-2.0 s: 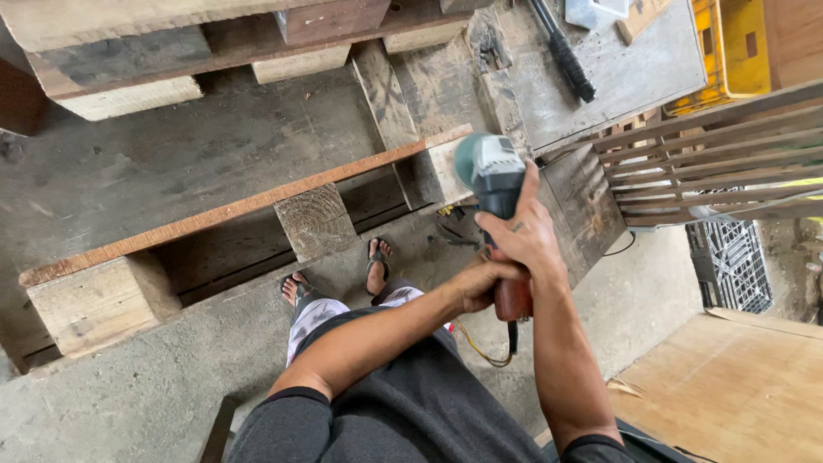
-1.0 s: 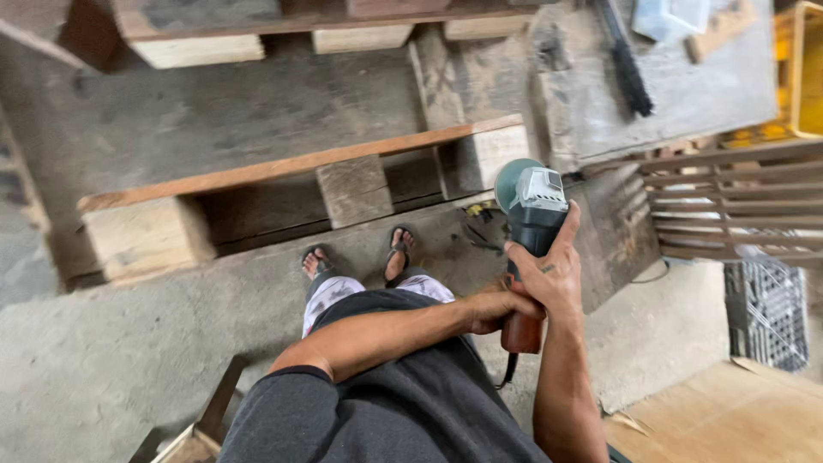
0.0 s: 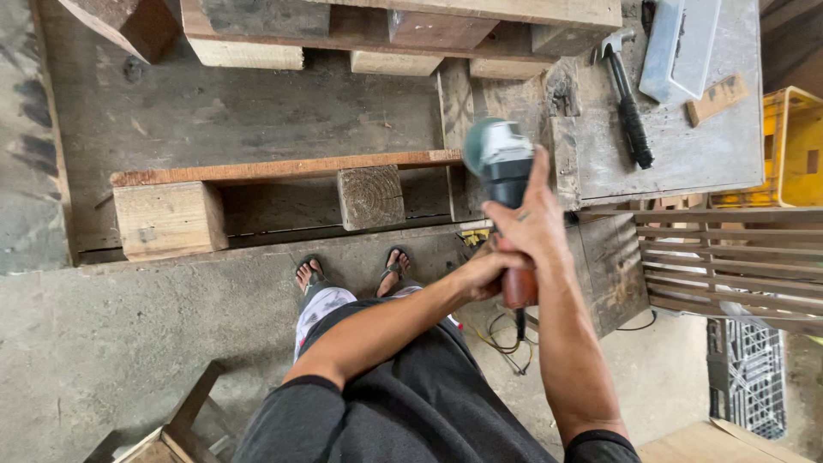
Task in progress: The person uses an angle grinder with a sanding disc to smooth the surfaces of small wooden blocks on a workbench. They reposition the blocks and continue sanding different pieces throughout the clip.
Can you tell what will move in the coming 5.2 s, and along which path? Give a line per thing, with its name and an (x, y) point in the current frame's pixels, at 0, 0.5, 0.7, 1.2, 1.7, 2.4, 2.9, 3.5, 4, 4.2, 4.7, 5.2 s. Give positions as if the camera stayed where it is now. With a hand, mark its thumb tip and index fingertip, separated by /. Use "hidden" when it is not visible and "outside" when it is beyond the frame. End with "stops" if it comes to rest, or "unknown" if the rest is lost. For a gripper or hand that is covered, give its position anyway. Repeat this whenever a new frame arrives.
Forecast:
angle grinder with green sanding disc: (509, 198) (500, 204) (537, 202) (523, 201) (420, 210) (412, 215) (494, 205) (342, 209) (394, 208) (319, 208) (451, 208) (412, 235)
left hand: (530, 264)/(537, 240) (525, 269)/(533, 244) (549, 262)/(557, 244) (537, 265)/(543, 246) (457, 280)/(468, 251) (446, 287)/(457, 253) (510, 271)/(518, 252) (401, 277)/(412, 240) (433, 275)/(444, 248) (383, 269)/(392, 235) (480, 270)/(491, 249) (418, 321)/(428, 283)
right hand: (491, 209)/(551, 147) (484, 215)/(543, 152) (512, 204)/(579, 150) (503, 209)/(562, 153) (409, 229)/(448, 148) (399, 233)/(443, 154) (470, 211)/(533, 147) (332, 231)/(359, 138) (375, 226)/(417, 144) (309, 229)/(320, 132) (426, 217)/(483, 145) (392, 264)/(464, 206)

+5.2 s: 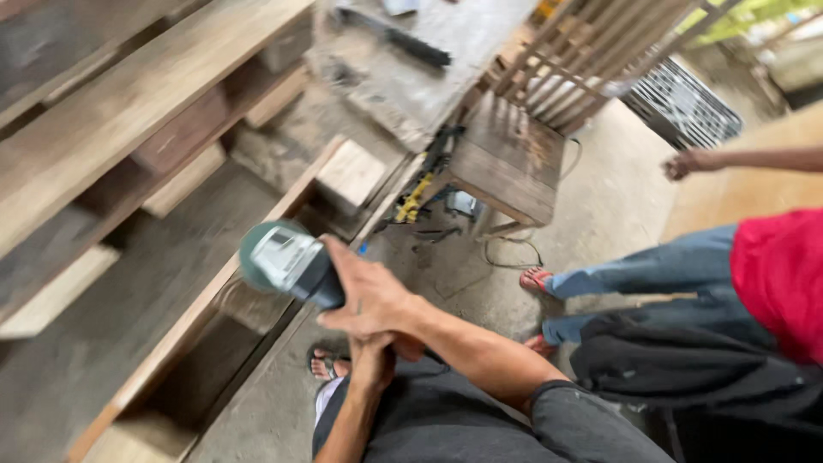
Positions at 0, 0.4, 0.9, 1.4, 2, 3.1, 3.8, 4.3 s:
angle grinder with green sanding disc: (321, 283) (327, 272) (407, 229) (379, 222) (344, 256) (325, 286) (335, 267) (340, 240)
left hand: (392, 334)/(378, 297) (383, 327)/(377, 310) (443, 325)/(443, 308) (434, 301)/(424, 280) (413, 280)/(393, 258) (401, 309)/(389, 272) (409, 287)/(392, 254) (411, 257)/(396, 231)
right hand: (320, 322)/(329, 229) (337, 307)/(336, 237) (397, 261)/(416, 204) (375, 247)/(376, 191) (342, 280)/(334, 208) (324, 306)/(316, 231) (332, 290)/(321, 219) (336, 267)/(322, 201)

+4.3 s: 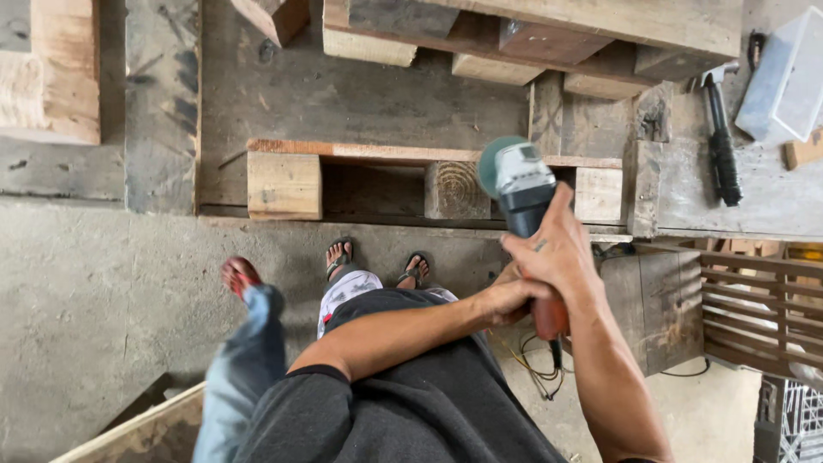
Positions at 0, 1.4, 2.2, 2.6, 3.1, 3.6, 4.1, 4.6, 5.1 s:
angle grinder with green sanding disc: (529, 224) (520, 199) (524, 231) (546, 261) (531, 277) (526, 289) (499, 280) (517, 285) (516, 281)
left hand: (553, 293)/(562, 264) (562, 265)/(560, 226) (567, 290)/(566, 246) (583, 328)/(582, 292) (562, 355)/(564, 315) (552, 373)/(560, 336) (532, 369)/(542, 332) (535, 368)/(544, 330) (534, 356)/(544, 322)
right hand: (509, 238)/(558, 189) (509, 225)/(540, 164) (514, 250)/(548, 183) (531, 280)/(574, 220) (503, 293)/(556, 230) (496, 300)/(552, 246) (482, 298)/(538, 241) (487, 296)/(549, 243) (485, 286)/(547, 234)

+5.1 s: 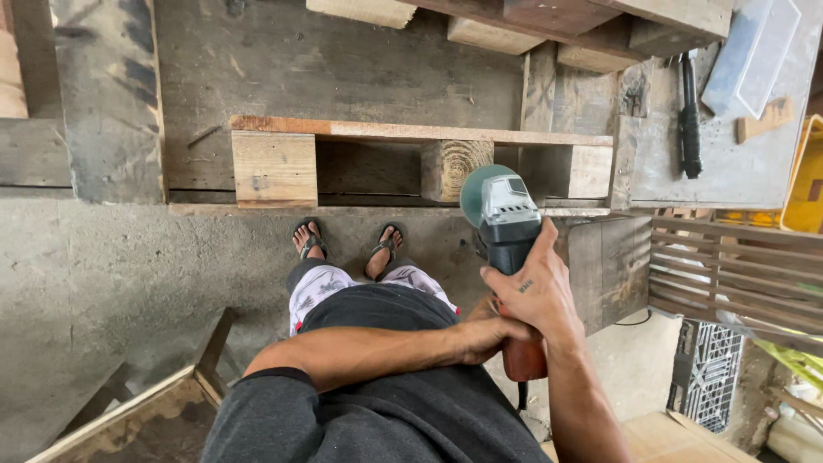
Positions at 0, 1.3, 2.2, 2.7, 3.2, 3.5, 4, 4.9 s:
angle grinder with green sanding disc: (509, 257) (503, 232) (490, 222) (498, 234) (509, 271) (515, 251) (522, 264) (524, 247)
left hand: (526, 327)/(533, 294) (530, 309)/(535, 285) (522, 295)/(528, 272) (523, 304)/(526, 276) (539, 345)/(537, 318) (546, 326)/(545, 300) (554, 332)/(552, 303) (547, 333)/(549, 303)
right hand: (483, 264)/(543, 211) (485, 247)/(549, 197) (475, 238)/(530, 183) (478, 245)/(532, 193) (492, 282)/(543, 232) (499, 262)/(548, 213) (502, 265)/(554, 210) (503, 266)/(556, 222)

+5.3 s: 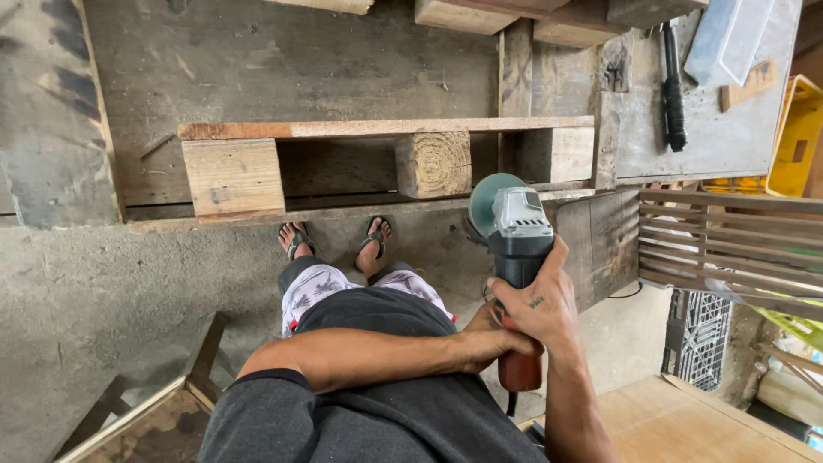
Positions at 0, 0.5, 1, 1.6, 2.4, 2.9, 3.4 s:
angle grinder with green sanding disc: (517, 265) (502, 257) (501, 253) (486, 223) (507, 207) (492, 195) (531, 199)
left hand: (532, 348)/(536, 319) (517, 337)/(524, 303) (515, 334)/(522, 295) (519, 298)/(523, 270) (529, 281)/(535, 249) (514, 267)/(517, 235) (552, 264)/(555, 244)
right hand: (495, 282)/(553, 238) (478, 273)/(536, 221) (474, 269)/(532, 216) (469, 240)/(527, 183) (482, 220)/(539, 169) (468, 210)/(520, 153) (512, 205)/(566, 162)

